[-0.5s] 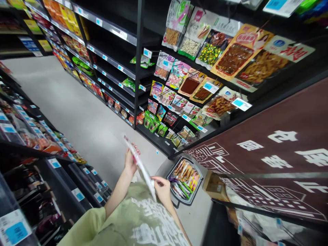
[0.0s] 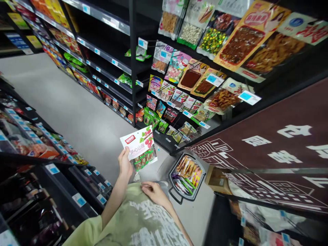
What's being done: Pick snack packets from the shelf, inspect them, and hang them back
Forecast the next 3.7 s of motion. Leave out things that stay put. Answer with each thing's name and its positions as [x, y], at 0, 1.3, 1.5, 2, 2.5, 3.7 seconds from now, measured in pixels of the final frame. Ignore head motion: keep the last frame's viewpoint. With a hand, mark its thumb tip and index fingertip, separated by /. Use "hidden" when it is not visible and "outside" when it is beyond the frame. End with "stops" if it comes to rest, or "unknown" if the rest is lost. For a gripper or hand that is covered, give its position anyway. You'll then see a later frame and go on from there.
white and green hawthorn snack packet: [140, 148] [183, 150] [196, 150] [188, 136] [180, 124] [184, 113]
left hand: [128, 146]/[130, 145] [178, 139]/[174, 141] [192, 138]/[188, 141] [189, 128]/[181, 125] [183, 118]/[180, 115] [186, 106]/[184, 107]
right hand: [143, 187]/[141, 183] [197, 150]/[196, 147] [209, 146]/[200, 149] [198, 132]/[191, 137] [188, 120]/[184, 124] [191, 112]/[189, 114]

